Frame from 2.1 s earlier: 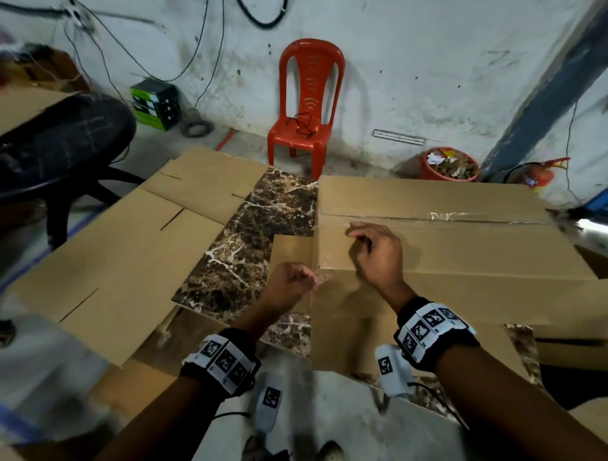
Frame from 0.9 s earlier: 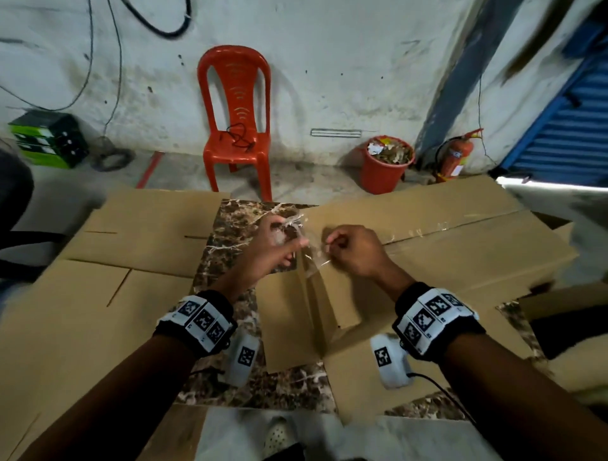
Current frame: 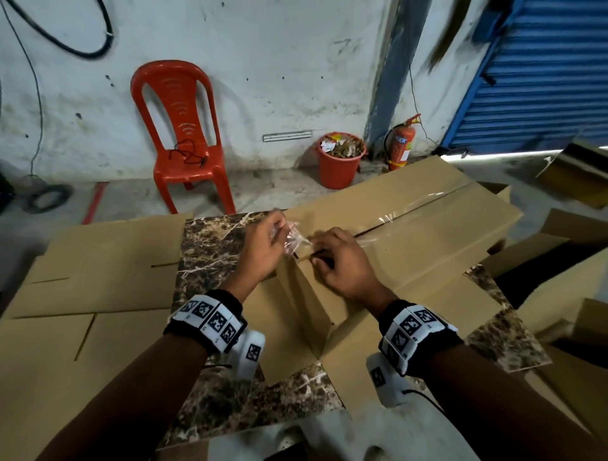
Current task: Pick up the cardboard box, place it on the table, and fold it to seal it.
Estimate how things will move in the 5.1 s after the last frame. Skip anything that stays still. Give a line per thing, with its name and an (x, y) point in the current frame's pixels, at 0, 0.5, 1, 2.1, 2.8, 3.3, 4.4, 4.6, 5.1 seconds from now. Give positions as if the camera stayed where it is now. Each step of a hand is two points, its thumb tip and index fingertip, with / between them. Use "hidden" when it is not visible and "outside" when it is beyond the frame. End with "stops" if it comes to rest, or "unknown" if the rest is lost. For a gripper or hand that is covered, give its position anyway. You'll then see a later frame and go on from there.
long brown cardboard box: (399, 242) (390, 235) (390, 235) (390, 235) (390, 235) (380, 247) (394, 254) (394, 252) (410, 234)
strip of clear packing tape: (295, 238) (291, 219) (283, 203) (296, 193) (323, 182) (391, 225) (433, 212) (441, 206) (526, 175)
left hand: (290, 224)/(286, 229) (293, 223)/(290, 208) (293, 241)/(274, 213) (276, 226)/(277, 229) (294, 183)/(299, 180) (361, 249)/(349, 224) (351, 254)/(345, 222) (370, 242)/(349, 222) (393, 239)/(386, 210)
right hand: (315, 261)/(312, 243) (305, 223)/(307, 226) (289, 232)/(285, 187) (289, 200)/(295, 187) (317, 196)/(318, 185) (391, 231)/(393, 210) (425, 215)/(427, 195) (434, 205)/(435, 198) (524, 172)/(526, 169)

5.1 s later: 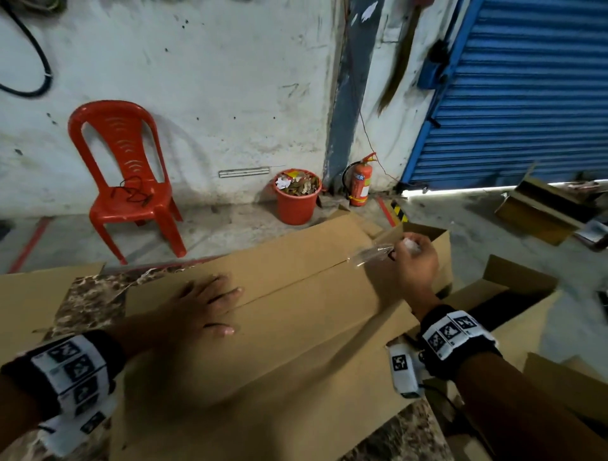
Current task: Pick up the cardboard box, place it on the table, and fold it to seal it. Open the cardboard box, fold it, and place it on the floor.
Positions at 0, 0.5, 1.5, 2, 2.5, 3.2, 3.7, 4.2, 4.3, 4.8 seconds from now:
long brown cardboard box: (266, 318) (278, 310) (283, 327) (276, 321) (245, 344) outside stops
strip of clear packing tape: (404, 247) (380, 263) (376, 251) (384, 271) (437, 285) outside outside outside outside hidden
left hand: (230, 332)/(243, 289) (374, 339)/(333, 270) (344, 352)/(305, 282) (325, 359)/(297, 288) (319, 322)/(302, 294) outside outside outside outside outside
right hand: (401, 244)/(406, 239) (377, 253)/(361, 261) (356, 254)/(354, 257) (368, 280)/(376, 277) (433, 282)/(432, 274) outside outside outside outside outside

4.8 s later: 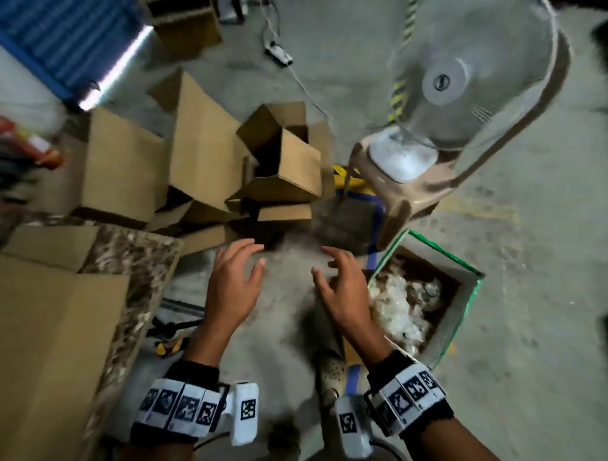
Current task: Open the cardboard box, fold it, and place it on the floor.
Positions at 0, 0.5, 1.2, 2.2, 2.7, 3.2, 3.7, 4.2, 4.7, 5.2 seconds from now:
long brown cardboard box: (47, 342) (47, 342) outside outside outside outside outside outside outside outside
left hand: (261, 260)/(262, 248) outside outside outside outside outside outside outside outside outside
right hand: (313, 269)/(320, 249) outside outside outside outside outside outside outside outside outside

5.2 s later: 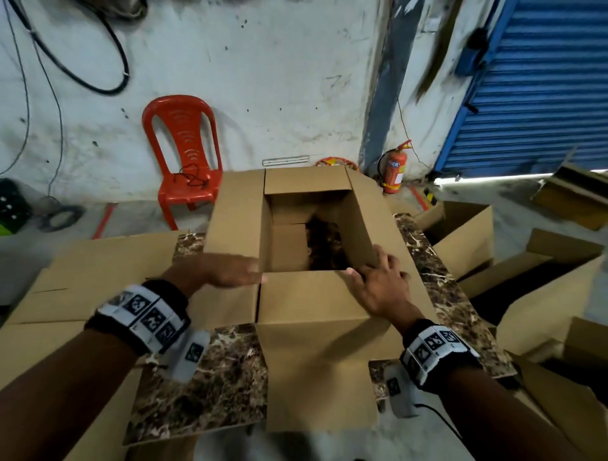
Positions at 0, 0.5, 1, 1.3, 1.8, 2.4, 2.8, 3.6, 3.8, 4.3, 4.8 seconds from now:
long brown cardboard box: (309, 261) (311, 262) (302, 264) (297, 289) (313, 296) (299, 241) (297, 230) (309, 233) (315, 249) (341, 276) (326, 246)
left hand: (270, 279)/(257, 268) (247, 272)/(260, 271) (233, 269)/(247, 274) (263, 335)/(263, 292) (282, 349)/(265, 294) (284, 191)/(280, 169) (294, 170)/(303, 165) (316, 177)/(310, 175) (342, 218)/(333, 220) (401, 313)/(380, 312) (282, 163)/(276, 189)
right hand: (350, 271)/(356, 274) (371, 255)/(362, 249) (341, 227)/(347, 237) (370, 332)/(355, 305) (364, 336)/(367, 321) (336, 199)/(346, 192) (354, 212)/(364, 190) (364, 210)/(372, 209) (390, 236)/(405, 231) (425, 254)/(421, 247) (374, 268)/(371, 215)

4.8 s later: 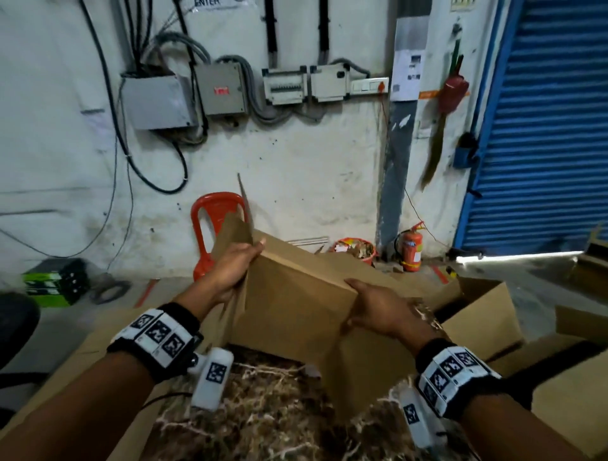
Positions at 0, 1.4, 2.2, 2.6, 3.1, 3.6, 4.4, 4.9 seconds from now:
long brown cardboard box: (299, 299) (311, 298) (173, 302) (104, 342) (89, 412) (115, 408) stops
left hand: (267, 240)/(267, 258) (239, 310)/(256, 299) (45, 352)/(58, 342) outside outside (30, 412)/(31, 390) (389, 418)/(388, 383) (522, 408)/(519, 384)
right hand: (346, 323)/(345, 280) (371, 315)/(370, 314) (224, 343)/(210, 324) (94, 351)/(87, 344) outside (75, 417)/(90, 387) (447, 442)/(459, 401) outside

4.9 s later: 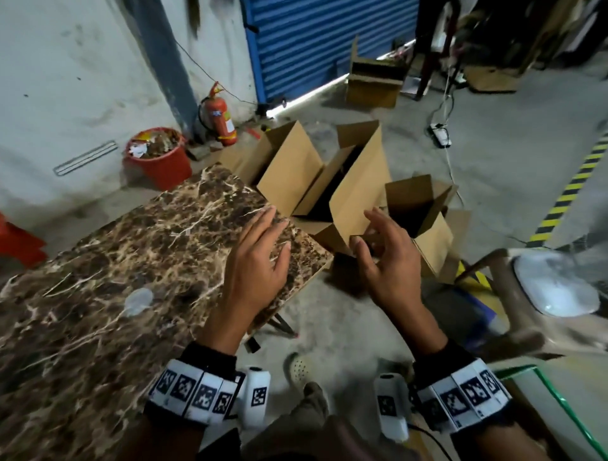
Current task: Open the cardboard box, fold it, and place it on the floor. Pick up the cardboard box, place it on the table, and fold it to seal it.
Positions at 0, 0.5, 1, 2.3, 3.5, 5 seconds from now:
brown cardboard box with open flaps: (349, 183) (349, 183) (349, 183) (350, 122) (160, 197) (133, 228)
left hand: (286, 242)/(284, 220) (294, 186)/(293, 174) (299, 161)/(296, 155) (299, 139)/(299, 139) outside outside/(27, 304)
right hand: (356, 239)/(366, 211) (357, 182)/(367, 167) (345, 163)/(356, 168) (397, 122)/(394, 108) (266, 146)/(254, 114) (13, 207)/(47, 227)

